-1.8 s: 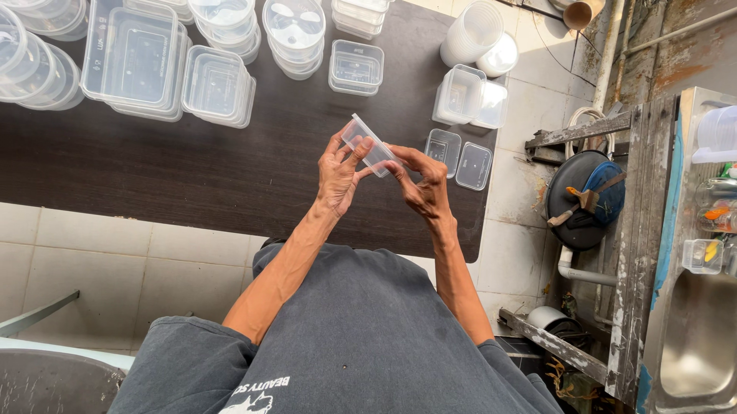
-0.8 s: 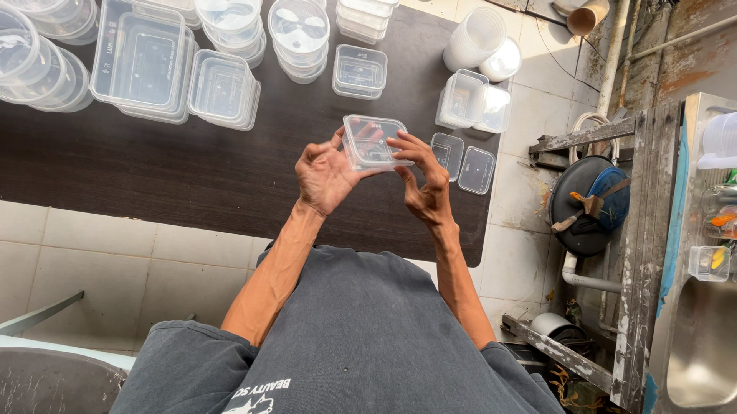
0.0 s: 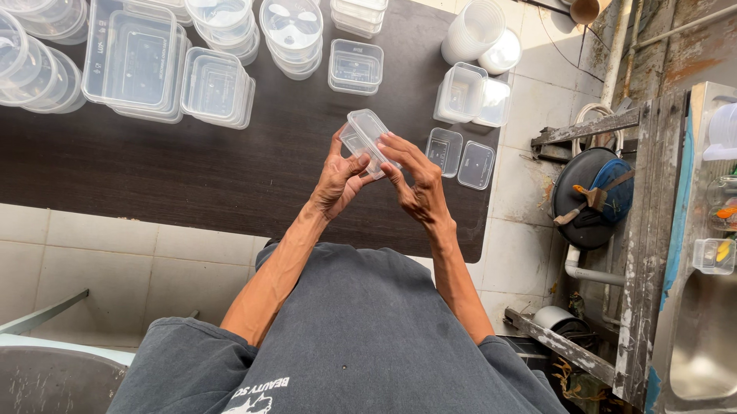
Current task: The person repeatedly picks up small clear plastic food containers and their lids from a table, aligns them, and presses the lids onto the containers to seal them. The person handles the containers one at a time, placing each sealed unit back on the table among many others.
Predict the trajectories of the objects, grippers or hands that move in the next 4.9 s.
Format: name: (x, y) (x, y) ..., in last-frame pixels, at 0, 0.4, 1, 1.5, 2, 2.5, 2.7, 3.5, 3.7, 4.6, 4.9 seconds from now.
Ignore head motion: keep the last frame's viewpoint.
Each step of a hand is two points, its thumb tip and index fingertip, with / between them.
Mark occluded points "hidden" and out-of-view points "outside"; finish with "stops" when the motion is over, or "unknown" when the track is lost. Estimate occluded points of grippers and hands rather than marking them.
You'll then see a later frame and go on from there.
small clear rectangular container: (365, 146) (361, 150) (360, 145) (356, 139) (364, 122) (400, 144) (428, 159) (459, 144) (457, 145) (453, 152) (453, 152)
small clear rectangular lid: (373, 137) (367, 137) (366, 137) (369, 130) (405, 121) (446, 153) (465, 172) (479, 155) (480, 155) (482, 160) (482, 160)
left hand: (366, 160)/(351, 121) (360, 168)/(347, 119) (376, 172)/(353, 134) (360, 164)/(356, 118) (339, 120)/(351, 95) (393, 142)/(385, 124) (427, 155)/(421, 138) (468, 148)/(449, 134) (465, 149)/(447, 137) (458, 156)/(446, 136) (450, 157)/(438, 137)
right hand: (379, 166)/(377, 147) (393, 158)/(380, 148) (361, 156)/(362, 145) (380, 153)/(376, 136) (423, 152)/(415, 131) (478, 175)/(464, 162) (498, 191)/(485, 181) (510, 169)/(505, 167) (511, 169)/(507, 167) (480, 167)/(487, 154) (470, 170)/(480, 156)

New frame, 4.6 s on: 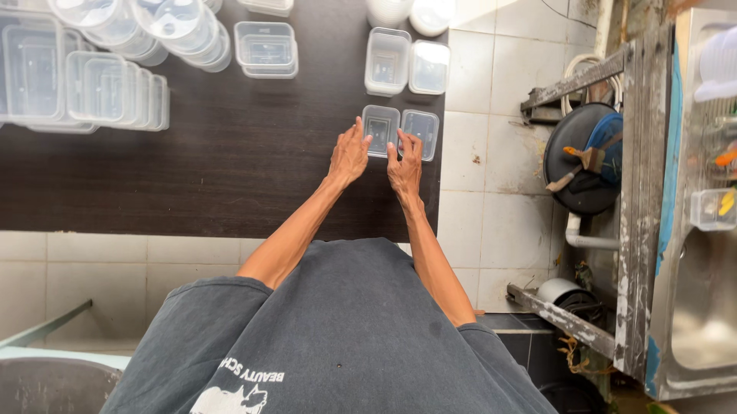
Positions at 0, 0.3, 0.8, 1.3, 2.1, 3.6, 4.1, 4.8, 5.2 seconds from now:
small clear rectangular container: (265, 48) (265, 48) (265, 48) (269, 52) (291, 63) (273, 143) (274, 144) stops
small clear rectangular lid: (264, 44) (264, 44) (264, 44) (268, 48) (291, 59) (277, 137) (281, 137) (281, 143) (286, 143)
left hand: (370, 136)/(357, 116) (361, 138)/(350, 118) (252, 99)/(239, 66) (253, 70)/(233, 40) (230, 62)/(243, 53) (260, 154)/(227, 124) (248, 156)/(237, 118) (208, 150)/(270, 131) (235, 152)/(258, 122)
right hand: (390, 144)/(398, 129) (380, 149)/(392, 132) (293, 111)/(294, 84) (276, 80)/(271, 47) (296, 88)/(282, 49) (281, 139)/(268, 139) (281, 153)/(276, 142) (299, 152)/(264, 148) (285, 154)/(263, 151)

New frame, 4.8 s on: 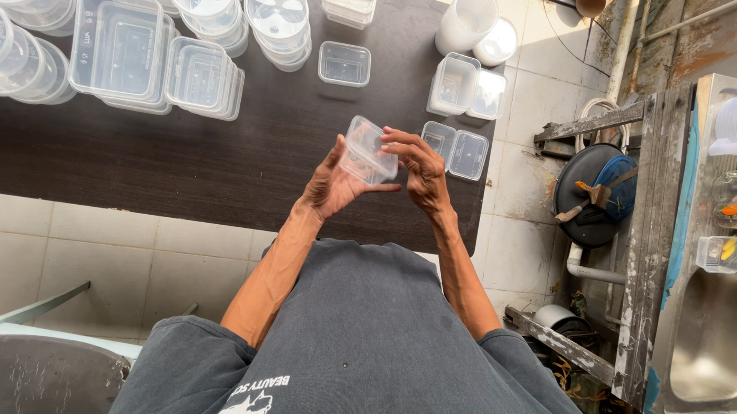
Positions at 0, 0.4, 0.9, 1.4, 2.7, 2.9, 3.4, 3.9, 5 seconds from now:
small clear rectangular container: (368, 154) (366, 149) (351, 140) (356, 144) (353, 142) (357, 146) (360, 152) (347, 162) (455, 156)
small clear rectangular lid: (373, 145) (377, 146) (357, 132) (361, 127) (359, 132) (365, 137) (378, 127) (401, 134) (493, 169)
left hand: (337, 146)/(377, 134) (359, 151)/(362, 123) (371, 156)/(335, 112) (376, 163)/(360, 117) (376, 167)/(356, 121) (354, 155)/(339, 114) (340, 140)/(368, 132) (329, 140)/(367, 133) (458, 150)/(443, 131)
right hand: (405, 158)/(382, 151) (397, 158)/(380, 153) (382, 156)/(372, 139) (399, 150)/(383, 143) (355, 156)/(354, 138) (367, 175)/(368, 146) (399, 143)/(389, 136) (439, 118)/(412, 127) (515, 191)/(502, 184)

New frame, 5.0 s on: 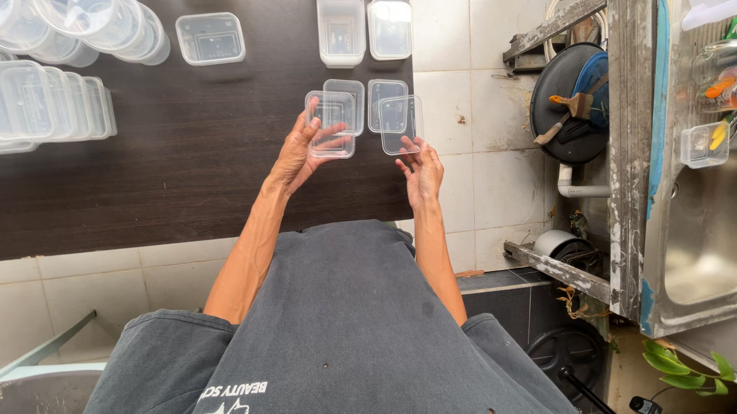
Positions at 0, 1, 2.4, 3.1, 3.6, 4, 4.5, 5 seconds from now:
small clear rectangular container: (330, 124) (335, 108) (347, 112) stops
small clear rectangular lid: (401, 124) (387, 107) (394, 112) stops
small clear rectangular container: (212, 40) (212, 40) (212, 40) (212, 40) (212, 40) (228, 47) (244, 60) (222, 87)
small clear rectangular lid: (210, 37) (210, 37) (210, 37) (210, 37) (210, 37) (225, 43) (241, 55) (218, 75)
left hand: (316, 120)/(316, 97) (321, 105)/(314, 92) (322, 96)/(310, 80) (219, 72)/(197, 43) (227, 65)/(206, 36) (226, 64)/(208, 38) (200, 59)/(203, 48) (179, 85)/(193, 66)
right hand: (425, 144)/(415, 138) (406, 127)/(408, 118) (353, 119)/(371, 95) (263, 90)/(235, 40) (256, 85)/(228, 35) (237, 71)/(232, 38) (259, 84)/(260, 34) (246, 133)/(232, 80)

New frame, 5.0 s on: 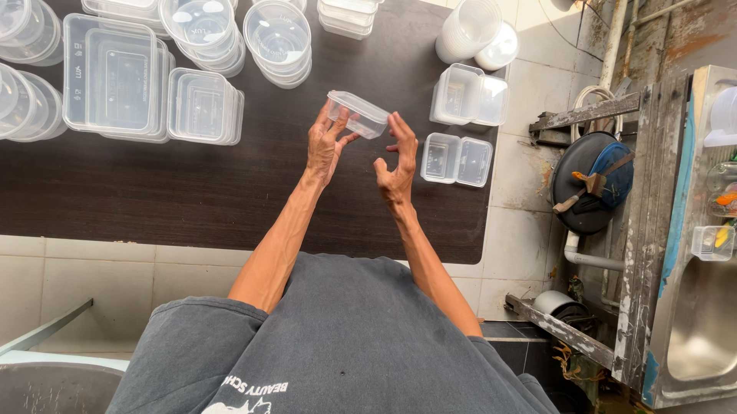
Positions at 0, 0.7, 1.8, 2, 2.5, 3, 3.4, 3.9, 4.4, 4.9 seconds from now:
small clear rectangular container: (357, 117) (353, 159) (366, 165) (355, 164) (356, 172) (361, 166) (366, 170) (365, 167) (362, 164) (352, 161)
small clear rectangular lid: (359, 107) (358, 151) (372, 159) (363, 156) (360, 161) (365, 155) (369, 159) (367, 158) (364, 159) (356, 154)
left hand: (343, 114)/(339, 95) (346, 155)/(343, 132) (349, 184)/(350, 132) (370, 184)/(340, 131) (368, 191)/(339, 138) (363, 195)/(339, 137) (326, 165)/(364, 140) (313, 154)/(357, 140) (334, 154)/(357, 133) (339, 162)/(344, 126)
right hand: (380, 164)/(391, 119) (377, 171)/(370, 162) (411, 166)/(383, 157) (384, 184)/(375, 168) (384, 171)/(372, 165) (384, 175)/(379, 166) (407, 171)/(392, 161) (374, 188)/(370, 172) (370, 195)/(362, 179) (376, 189)/(373, 168)

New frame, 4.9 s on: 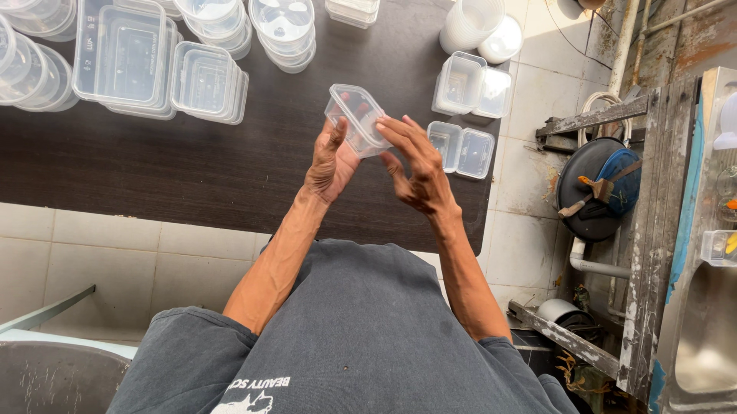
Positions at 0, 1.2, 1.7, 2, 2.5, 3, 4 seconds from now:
small clear rectangular container: (356, 123) (363, 138) (382, 163) (382, 159) (370, 135) (367, 135) (374, 139)
small clear rectangular lid: (360, 115) (367, 133) (385, 161) (386, 157) (375, 131) (372, 132) (378, 130)
left hand: (343, 124)/(349, 96) (354, 155)/(360, 116) (363, 180)/(375, 127) (366, 177)/(377, 125) (375, 163)/(365, 112) (369, 165)/(361, 114) (379, 162)/(362, 113)
right hand: (379, 154)/(377, 130) (398, 140)/(389, 143) (378, 137)/(375, 119) (380, 133)/(377, 115) (354, 150)/(359, 115) (356, 144)/(356, 117) (351, 153)/(350, 129)

